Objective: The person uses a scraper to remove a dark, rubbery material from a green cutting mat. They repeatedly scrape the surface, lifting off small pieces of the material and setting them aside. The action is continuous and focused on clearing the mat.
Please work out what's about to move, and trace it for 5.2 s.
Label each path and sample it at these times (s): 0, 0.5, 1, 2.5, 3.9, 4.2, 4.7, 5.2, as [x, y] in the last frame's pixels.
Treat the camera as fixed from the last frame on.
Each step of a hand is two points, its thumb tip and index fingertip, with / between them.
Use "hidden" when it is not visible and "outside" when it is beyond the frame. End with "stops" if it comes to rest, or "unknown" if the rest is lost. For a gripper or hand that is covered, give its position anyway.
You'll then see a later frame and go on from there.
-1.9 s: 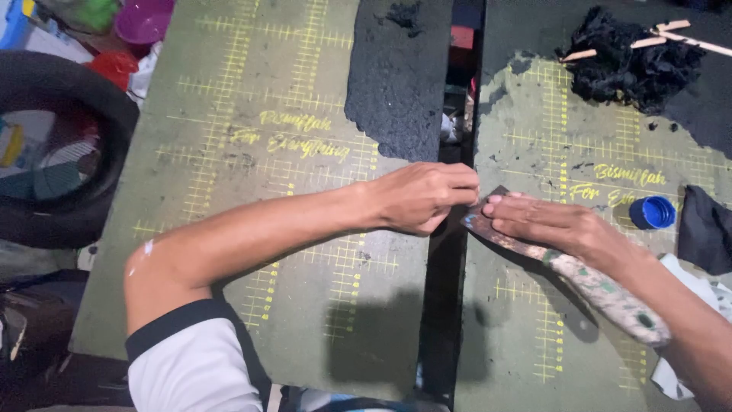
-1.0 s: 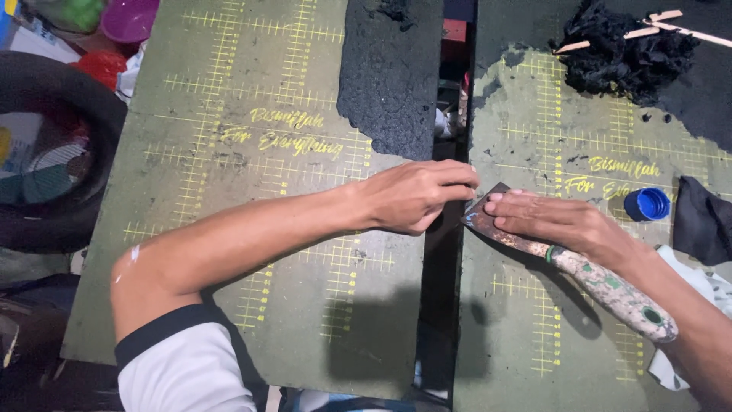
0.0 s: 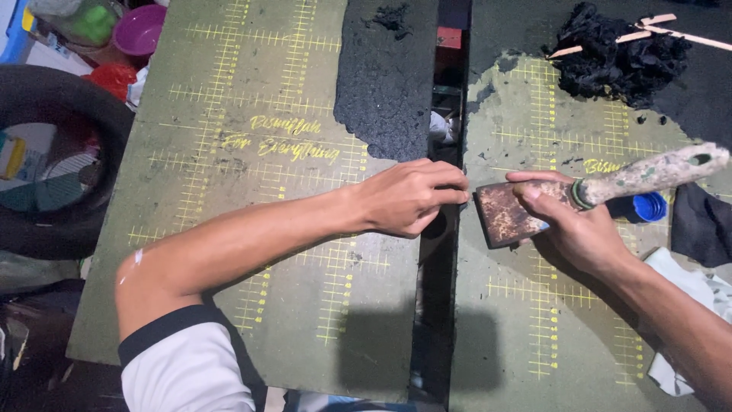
metal scraper with speckled white-green handle: [595, 191] [587, 198] [581, 195] [589, 189] [567, 267] [556, 265] [549, 269] [559, 264]
left hand: [433, 205]/[464, 200] [433, 204]/[469, 191] [436, 203]/[456, 193] [440, 195]/[471, 182] [435, 202]/[468, 205] [439, 200]/[463, 208] stops
right hand: [524, 193]/[506, 181] [513, 204]/[508, 191] [510, 196]/[503, 184] [520, 190]/[506, 180] [519, 245]/[499, 233] [517, 247]/[488, 231] [509, 249]/[482, 233] [527, 244]/[490, 234]

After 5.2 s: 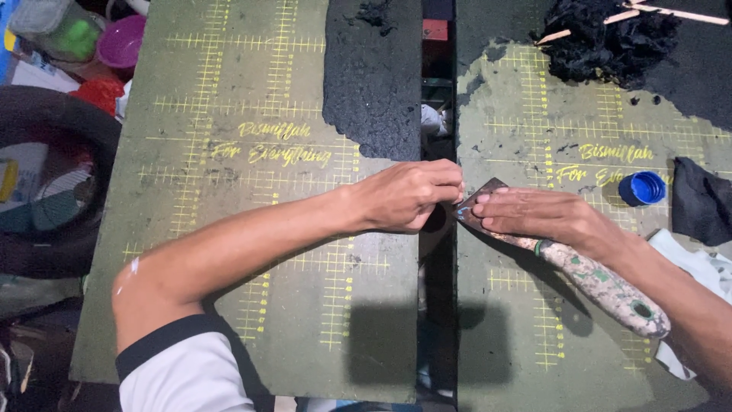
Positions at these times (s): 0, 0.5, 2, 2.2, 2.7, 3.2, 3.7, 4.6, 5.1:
metal scraper with speckled white-green handle: [555, 253] [554, 246] [561, 242] [559, 242] [552, 240] [558, 245] [544, 250] [552, 269] [546, 262]
left hand: [427, 197]/[450, 202] [431, 189]/[443, 202] [422, 199]/[437, 207] [426, 195]/[435, 204] [427, 193]/[445, 198] [424, 191]/[445, 197] [426, 191]/[452, 192] [446, 209]/[448, 205] [447, 219]/[447, 211]
right hand: [521, 234]/[484, 227] [501, 236]/[479, 222] [518, 236]/[489, 220] [516, 232]/[489, 217] [512, 231]/[482, 216] [517, 230]/[488, 217] [507, 229]/[477, 218] [511, 249]/[482, 237] [503, 239]/[481, 227]

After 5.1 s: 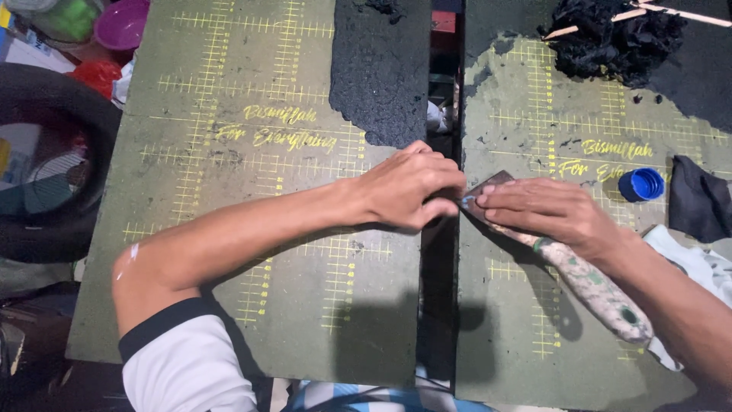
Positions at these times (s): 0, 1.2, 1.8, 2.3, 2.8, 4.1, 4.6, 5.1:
metal scraper with speckled white-green handle: [550, 252] [616, 263] [583, 270] [573, 268] outside hidden hidden [516, 44]
left hand: [451, 209]/[451, 201] [471, 224]/[476, 224] [465, 191]/[461, 187] [462, 148]/[456, 160] [383, 95]/[385, 98] [377, 53]/[392, 42] [595, 294]/[573, 237] [527, 178]/[535, 177]
right hand: [508, 229]/[486, 216] [560, 235]/[536, 213] [542, 241]/[517, 219] [546, 242]/[522, 210] [665, 138]/[647, 110] unknown

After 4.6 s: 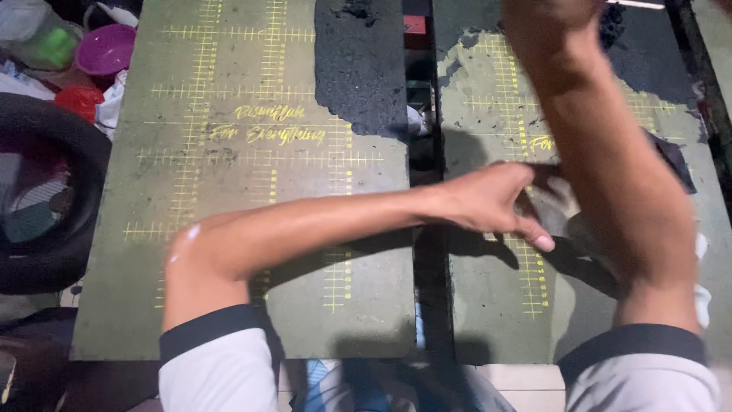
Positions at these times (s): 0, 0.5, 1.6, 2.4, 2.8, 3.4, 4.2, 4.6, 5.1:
metal scraper with speckled white-green handle: hidden [459, 31] [433, 284] [446, 275] [445, 267] [440, 270] [439, 262] [441, 261] [443, 250]
left hand: [556, 250]/[537, 207] [494, 160]/[502, 160] [418, 258]/[431, 243] [410, 328]/[440, 294] [413, 313]/[443, 286] [408, 340]/[440, 292] [409, 339]/[442, 286] [411, 332]/[440, 280] [415, 327]/[441, 273]

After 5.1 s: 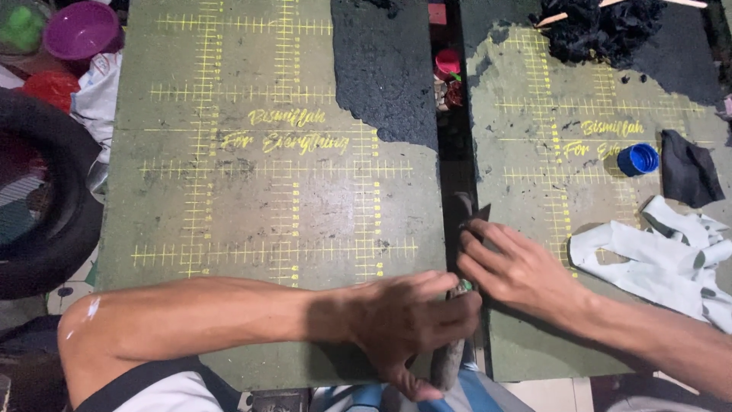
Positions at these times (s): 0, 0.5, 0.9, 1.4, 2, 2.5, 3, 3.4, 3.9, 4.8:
metal scraper with speckled white-green handle: [461, 294] [462, 308] [461, 302] [462, 293] [462, 292] [463, 296] [462, 295] [462, 287] [581, 243] [590, 217]
left hand: [443, 405]/[463, 326] outside/[463, 335] outside/[460, 333] [449, 398]/[457, 324] [448, 401]/[456, 321] [450, 411]/[458, 329] [448, 405]/[459, 324] [451, 399]/[459, 318] [455, 216]/[459, 187] [461, 216]/[446, 227]
right hand: [476, 260]/[470, 259] [478, 266]/[467, 265] [475, 262]/[466, 261] [472, 252]/[463, 249] [469, 254]/[460, 246] [467, 259]/[461, 251] [464, 259]/[454, 248] [462, 251]/[454, 239] [562, 232]/[525, 199] [534, 184]/[543, 181]

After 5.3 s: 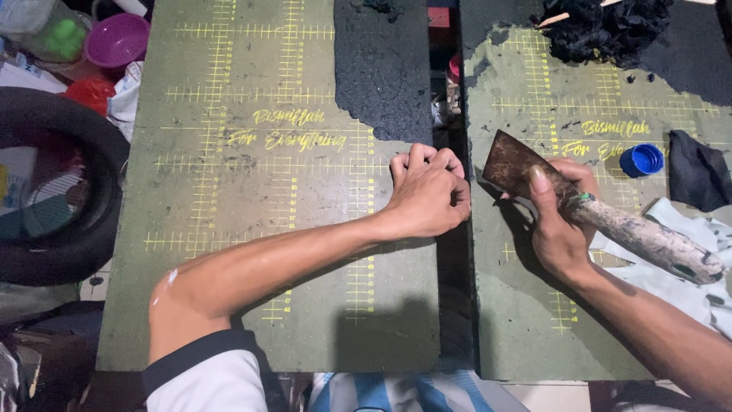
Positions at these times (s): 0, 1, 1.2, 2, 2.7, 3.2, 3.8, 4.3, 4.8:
metal scraper with speckled white-green handle: [592, 209] [596, 211] [593, 209] [597, 214] [598, 214] [598, 216] [558, 223] [545, 232] [546, 227]
left hand: [465, 200]/[457, 214] [474, 211]/[456, 217] [470, 205]/[457, 213] [465, 201]/[460, 203] [469, 189]/[456, 202] [464, 193]/[458, 205] [442, 111]/[430, 132] [418, 112]/[415, 103] [386, 87]/[407, 71]
right hand: [538, 177]/[547, 172] [541, 176]/[548, 172] [537, 175]/[543, 171] [543, 178]/[553, 171] [543, 178]/[552, 174] [544, 178]/[553, 172] [510, 197]/[509, 171] [516, 202]/[500, 179] [531, 215]/[503, 178]

